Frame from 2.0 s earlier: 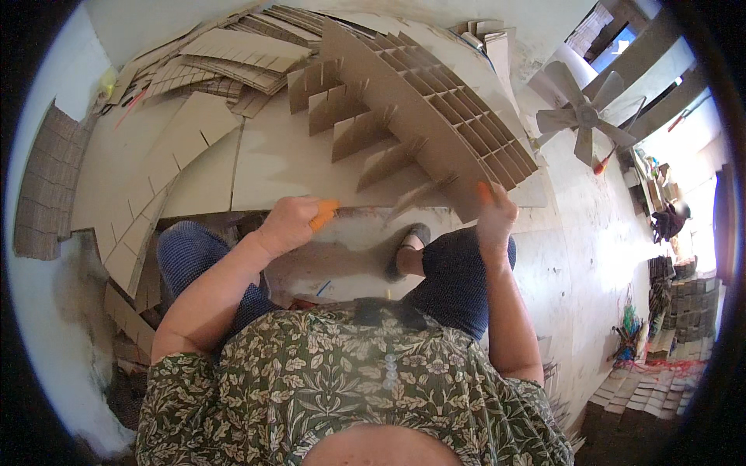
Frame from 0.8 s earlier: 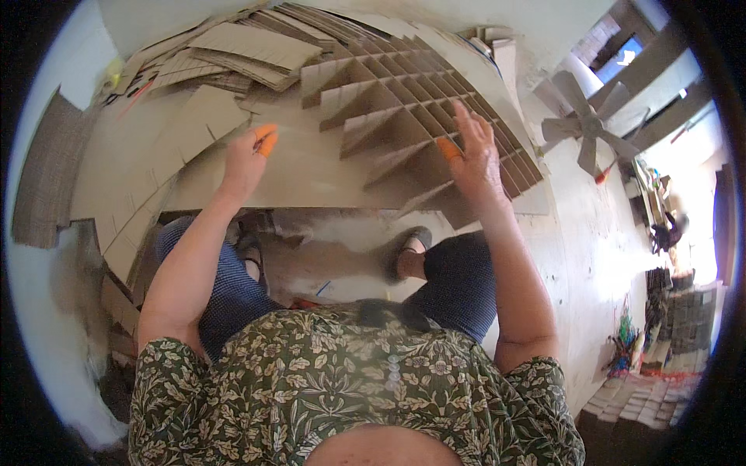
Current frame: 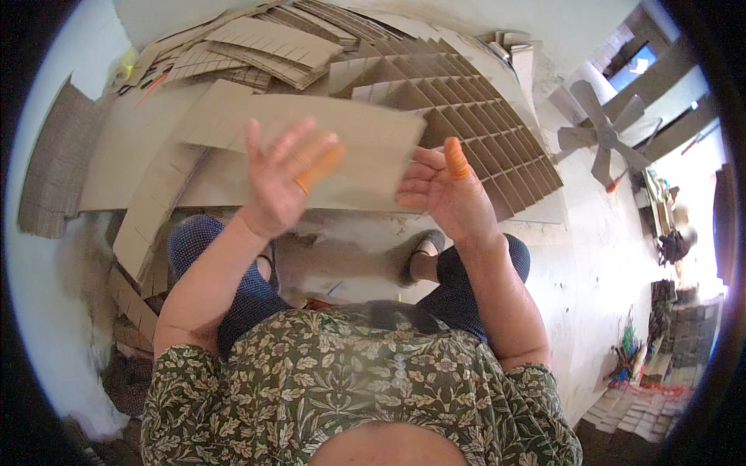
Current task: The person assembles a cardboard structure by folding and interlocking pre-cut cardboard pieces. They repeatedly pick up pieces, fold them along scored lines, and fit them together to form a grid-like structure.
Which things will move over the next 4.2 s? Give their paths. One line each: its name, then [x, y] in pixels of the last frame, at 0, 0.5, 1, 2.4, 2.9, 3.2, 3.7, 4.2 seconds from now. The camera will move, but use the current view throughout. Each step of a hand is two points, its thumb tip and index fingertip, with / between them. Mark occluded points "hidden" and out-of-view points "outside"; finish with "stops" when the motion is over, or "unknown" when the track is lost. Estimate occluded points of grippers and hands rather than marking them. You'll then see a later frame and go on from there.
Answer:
long slotted cardboard strip: [297, 140] [500, 124] [454, 125] [434, 126] [433, 126] hidden hidden hidden
long slotted cardboard strip: [157, 192] [157, 192] [157, 192] [157, 192] [157, 192] [166, 174] [174, 159] [178, 161]
left hand: [310, 168]/[326, 146] [350, 191]/[357, 172] [350, 196]/[356, 180] [339, 194]/[346, 180] [262, 141]/[252, 120] [215, 134]/[205, 130] [206, 119]/[201, 118] [209, 120]/[205, 116]
right hand: [438, 149]/[408, 150] [547, 200]/[541, 192] [514, 209]/[512, 200] [494, 199]/[495, 198] [496, 214]/[500, 192] [496, 212]/[505, 191] [501, 215]/[506, 202] [453, 232]/[450, 221]

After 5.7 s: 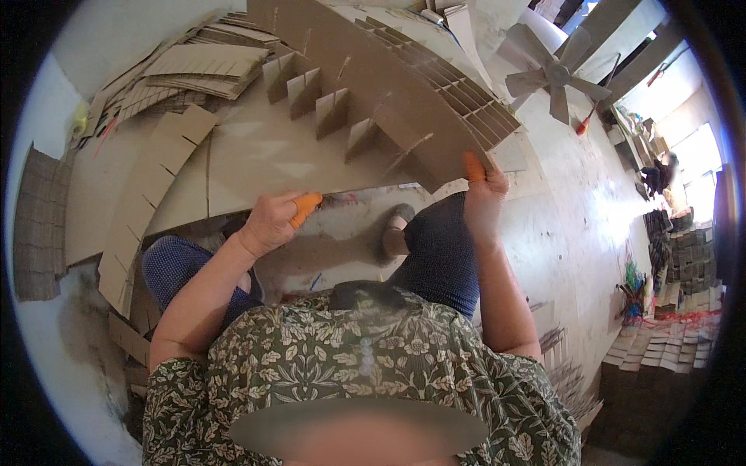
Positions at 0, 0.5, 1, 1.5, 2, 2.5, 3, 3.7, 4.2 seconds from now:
cardboard divider grid: [414, 79] [414, 79] [373, 83] [395, 93] [440, 103] [690, 280] [640, 409] [544, 442] [550, 440]
long slotted cardboard strip: [373, 87] [348, 107] [344, 108] hidden hidden hidden hidden hidden hidden
left hand: [311, 211]/[314, 201] [313, 215]/[322, 203] [313, 211]/[321, 199] [322, 141]/[326, 128] [349, 216]/[356, 210] [320, 220]/[323, 217] [320, 224]/[317, 226] [312, 228]/[308, 231] [312, 225]/[310, 224]
right hand: [468, 157]/[464, 149] [442, 165]/[444, 157] [430, 182]/[433, 174] [464, 137]/[476, 137] [418, 168]/[421, 159] [587, 280]/[604, 263] [565, 456]/[583, 454] [496, 441]/[507, 451] [523, 441]/[543, 454]

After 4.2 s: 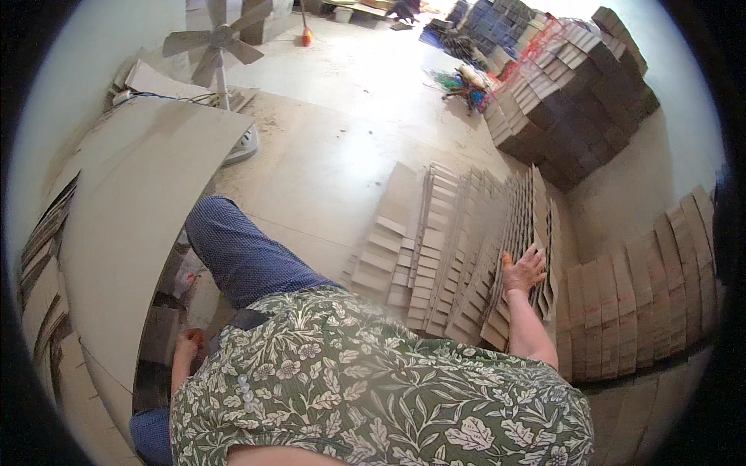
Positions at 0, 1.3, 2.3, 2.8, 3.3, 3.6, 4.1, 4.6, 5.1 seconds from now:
long slotted cardboard strip: hidden [101, 429] [92, 215] [101, 227] [107, 228] [108, 226] [68, 229] [71, 228] [75, 238]
short slotted cardboard strip: hidden [37, 311] [37, 311] [36, 319] [81, 335] [83, 332] [145, 355] [148, 348] [155, 347]
left hand: [199, 331]/[199, 331] [96, 388]/[86, 387] [60, 327]/[48, 313] [54, 313]/[54, 311] [111, 311]/[86, 293] [109, 308]/[100, 301] [117, 261]/[118, 271] [117, 253]/[122, 262] [124, 250]/[129, 255]
right hand: [506, 259]/[534, 247] [176, 274]/[168, 272] [182, 206]/[179, 205] [179, 231]/[179, 236] [182, 228]/[184, 233] [180, 222]/[180, 227] [150, 229]/[151, 227] [144, 225]/[143, 223] [152, 236]/[151, 235]

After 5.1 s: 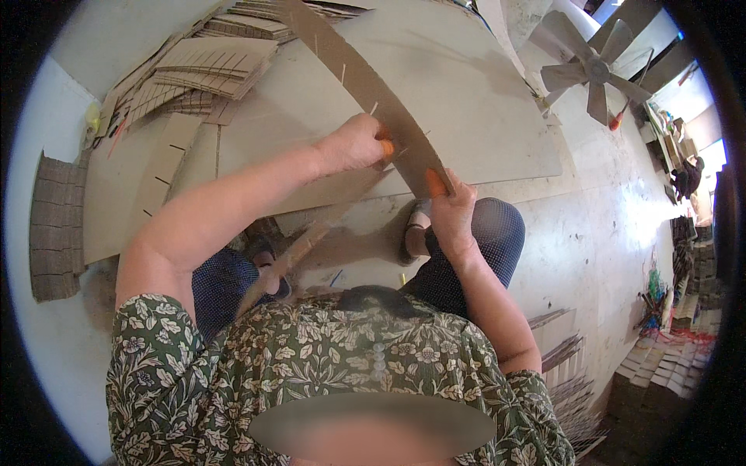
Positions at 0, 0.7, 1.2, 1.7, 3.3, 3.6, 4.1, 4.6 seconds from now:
long slotted cardboard strip: [373, 96] [366, 88] [362, 92] [381, 81] [376, 67] [384, 80] [378, 97] [398, 101]
short slotted cardboard strip: [315, 231] [335, 229] [321, 233] [323, 227] [318, 222] [325, 231] [324, 241] [350, 229]
short slotted cardboard strip: hidden hidden hidden hidden [290, 169] [304, 194] [305, 206] [329, 203]
stack of short slotted cardboard strips: [217, 64] [217, 64] [218, 60] [203, 72] [230, 85] stops
left hand: [390, 147]/[386, 152] [410, 147]/[404, 150] [216, 100]/[226, 66] [268, 84]/[271, 72] [359, 102]/[348, 108] [373, 119]/[363, 120] [378, 128]/[372, 131] [311, 107]/[302, 80]
right hand: [432, 177]/[431, 175] [431, 164]/[440, 124] [440, 178]/[429, 138] [452, 188]/[443, 138] [446, 175]/[438, 126] [451, 177]/[441, 128] [452, 182]/[439, 138] [462, 181]/[449, 143]

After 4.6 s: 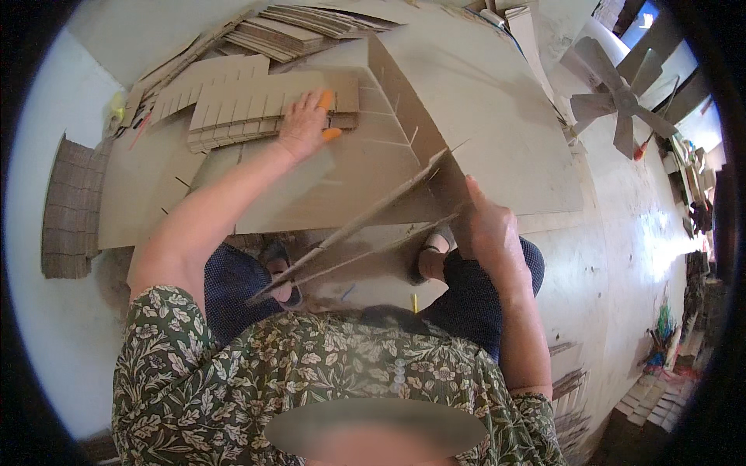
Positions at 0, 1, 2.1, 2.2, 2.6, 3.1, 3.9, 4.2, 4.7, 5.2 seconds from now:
long slotted cardboard strip: [425, 130] [427, 110] [426, 101] [430, 97] [429, 106] [424, 110] [438, 112] [436, 108] [444, 110] [445, 113]
short slotted cardboard strip: [367, 254] [378, 231] [376, 250] [379, 246] [383, 249] [381, 250] [391, 253] [393, 253] [408, 257] [415, 257]
short slotted cardboard strip: [350, 227] [371, 202] [365, 217] [368, 217] [368, 218] [371, 219] [387, 221] [392, 221] [400, 226] [409, 221]
short slotted cardboard strip: [274, 99] [252, 92] [305, 190] [307, 189] [318, 174] [342, 194] [373, 190] [381, 185] [389, 187] [383, 197]
stack of short slotted cardboard strips: [270, 114] [270, 114] [270, 114] [270, 114] [270, 114] [270, 114] [258, 97] [249, 87] [215, 77] [233, 100]
left hand: [339, 125]/[332, 97] [309, 82]/[300, 86] [393, 109]/[384, 107] [393, 107]/[384, 106] [402, 118]/[393, 115] [404, 111]/[396, 117] [289, 110]/[295, 87] [276, 88]/[280, 67] [237, 67]/[238, 53] [256, 106]/[259, 83]
right hand: [482, 217]/[473, 177] [466, 147]/[460, 123] [477, 156]/[472, 137] [478, 157]/[473, 142] [479, 162]/[473, 146] [477, 155]/[466, 136] [477, 149]/[472, 141] [480, 151]/[474, 141] [485, 154]/[478, 137] [486, 158]/[479, 129]

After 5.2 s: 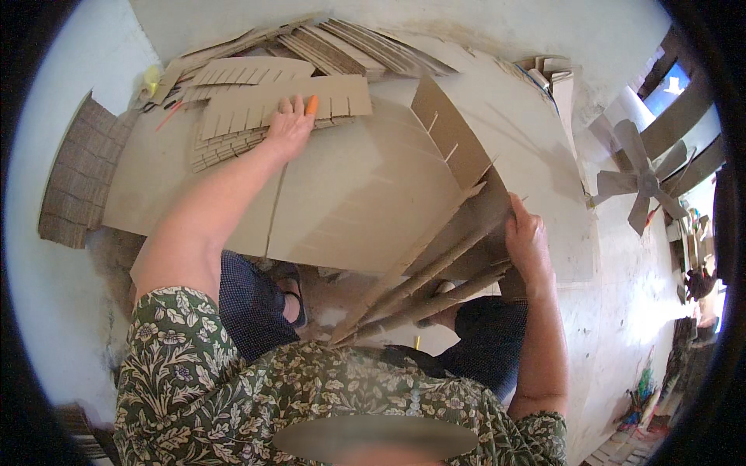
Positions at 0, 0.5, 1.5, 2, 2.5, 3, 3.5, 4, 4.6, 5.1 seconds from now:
short slotted cardboard strip: [431, 305] [433, 307] [431, 308] [422, 305] [422, 304] [426, 298] [449, 299] [445, 299] stops
short slotted cardboard strip: [417, 247] [420, 251] [415, 252] [409, 250] [402, 250] [414, 246] [436, 242] [433, 237] [420, 235] [416, 247]
short slotted cardboard strip: hidden hidden [298, 133] [353, 199] [365, 205] [400, 202] [425, 217] [426, 205] [414, 206] [402, 222]
short slotted cardboard strip: hidden hidden hidden [258, 82] [258, 82] [258, 82] [256, 89] [253, 91] [279, 111] [322, 172]
stack of short slotted cardboard strips: [280, 114] [247, 86] [257, 107] stops
left hand: [297, 123]/[305, 100] [270, 94]/[272, 73] [361, 97]/[354, 101] [434, 138]/[428, 146] [434, 138]/[426, 144] [312, 107]/[302, 81] [298, 108]/[293, 101] [296, 98]/[286, 100] [377, 81]/[364, 89] [403, 109]/[393, 109]
right hand: [514, 222]/[512, 193] [516, 221]/[513, 199] [522, 232]/[519, 220] [518, 233]/[516, 220] [513, 227]/[509, 215] [512, 208]/[506, 196] [529, 197]/[530, 175] [510, 186]/[505, 153] [507, 185]/[499, 166] [508, 199]/[503, 174]

